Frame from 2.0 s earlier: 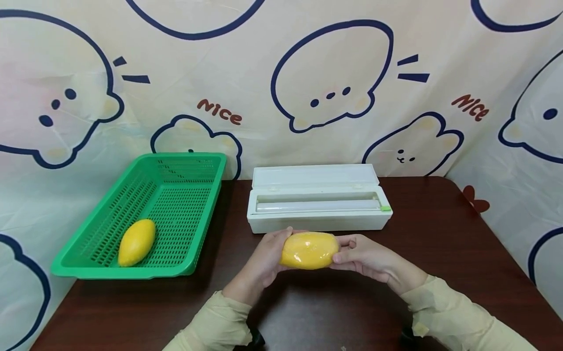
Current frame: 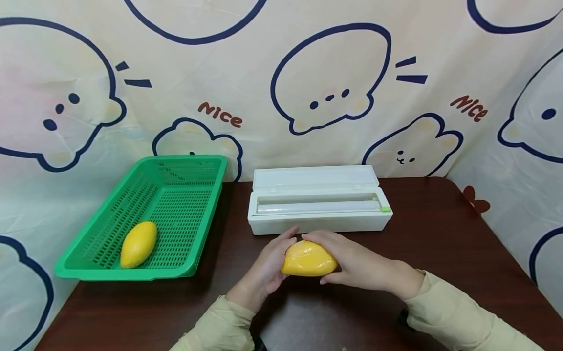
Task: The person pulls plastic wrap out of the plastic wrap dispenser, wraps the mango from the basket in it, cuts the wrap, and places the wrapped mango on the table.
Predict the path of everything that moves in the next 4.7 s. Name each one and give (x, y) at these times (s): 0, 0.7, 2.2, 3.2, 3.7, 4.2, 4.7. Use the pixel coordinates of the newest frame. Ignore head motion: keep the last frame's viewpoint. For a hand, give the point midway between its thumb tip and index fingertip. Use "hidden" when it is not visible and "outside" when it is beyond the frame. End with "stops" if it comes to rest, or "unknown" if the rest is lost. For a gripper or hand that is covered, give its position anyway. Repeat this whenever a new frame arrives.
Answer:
yellow mango in plastic wrap: (309, 259) (335, 248) (444, 222) stops
left hand: (292, 232) (298, 229) (277, 231) (269, 195) (251, 211) (255, 214) (263, 214)
right hand: (305, 260) (332, 251) (439, 226) (399, 186) (370, 211) stops

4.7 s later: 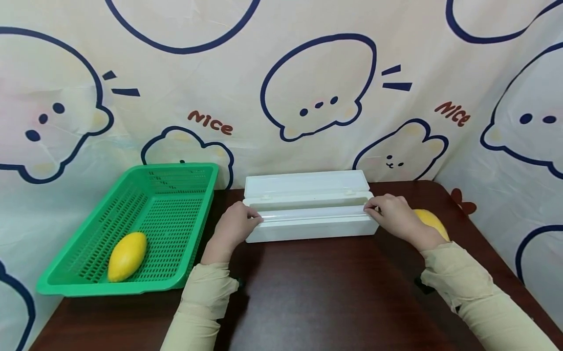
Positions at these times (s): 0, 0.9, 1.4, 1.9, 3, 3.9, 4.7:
sheet of clear plastic wrap: (312, 212) (310, 207) (310, 205) (311, 202) (311, 195) (313, 191) (315, 199)
left hand: (255, 220) (250, 207) (251, 207) (249, 201) (243, 186) (238, 179) (234, 191)
right hand: (360, 211) (360, 204) (361, 198) (363, 196) (373, 185) (380, 175) (388, 187)

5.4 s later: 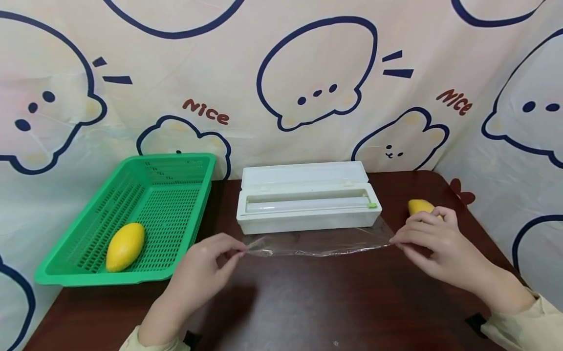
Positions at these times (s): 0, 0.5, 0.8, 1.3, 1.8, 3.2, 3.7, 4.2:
sheet of clear plastic wrap: (317, 239) (312, 252) stops
left hand: (239, 255) (241, 281) (243, 284) (245, 283) (244, 291) unknown
right hand: (390, 248) (374, 272) (371, 277) stops

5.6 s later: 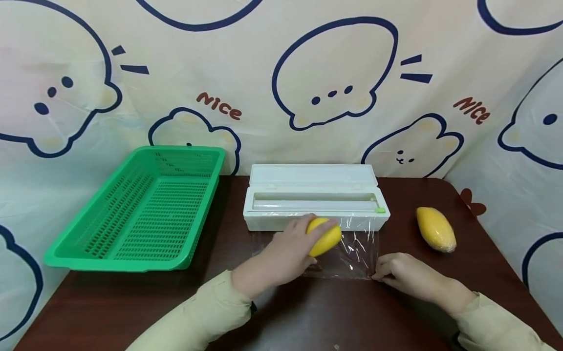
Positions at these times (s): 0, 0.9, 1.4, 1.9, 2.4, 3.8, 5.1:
yellow mango: (320, 237) (327, 252) (328, 252) (328, 252) (327, 253) (322, 252) (322, 252)
sheet of clear plastic wrap: (339, 258) (348, 258) (350, 255) (347, 241) (266, 247) (290, 253) (318, 233)
left hand: (318, 240) (325, 253) (323, 255) (323, 257) (323, 256) (253, 276) (310, 248)
right hand: (371, 280) (371, 279) (370, 272) (352, 251) (329, 243) (331, 249) (329, 249)

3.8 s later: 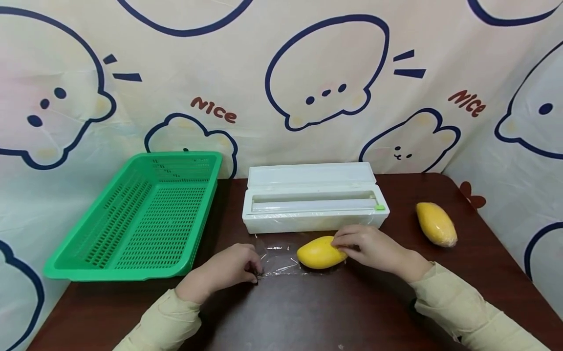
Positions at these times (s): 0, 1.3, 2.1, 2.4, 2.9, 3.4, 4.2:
sheet of clear plastic wrap: (290, 254) (318, 233) (318, 233) (317, 230) (316, 226) stops
left hand: (253, 279) (309, 248) (311, 255) (311, 257) (310, 251) (311, 249) (310, 242)
right hand: (331, 249) (329, 249) (327, 249) (322, 257) (319, 248) (318, 241) (324, 232)

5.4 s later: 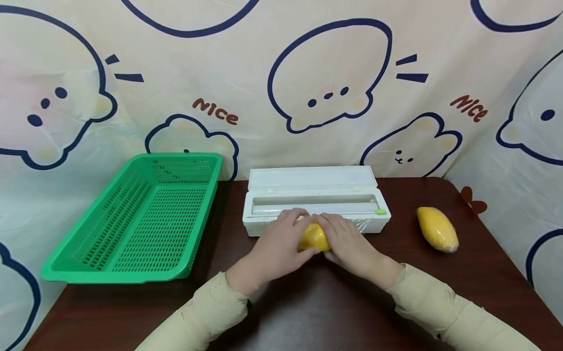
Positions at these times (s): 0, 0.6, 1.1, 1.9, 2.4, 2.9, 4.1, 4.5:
left hand: (312, 236) (305, 235) (301, 235) (301, 236) (301, 238) (299, 241) stops
right hand: (314, 233) (316, 232) (321, 234) (321, 234) (322, 236) (322, 237) (321, 243) (324, 244)

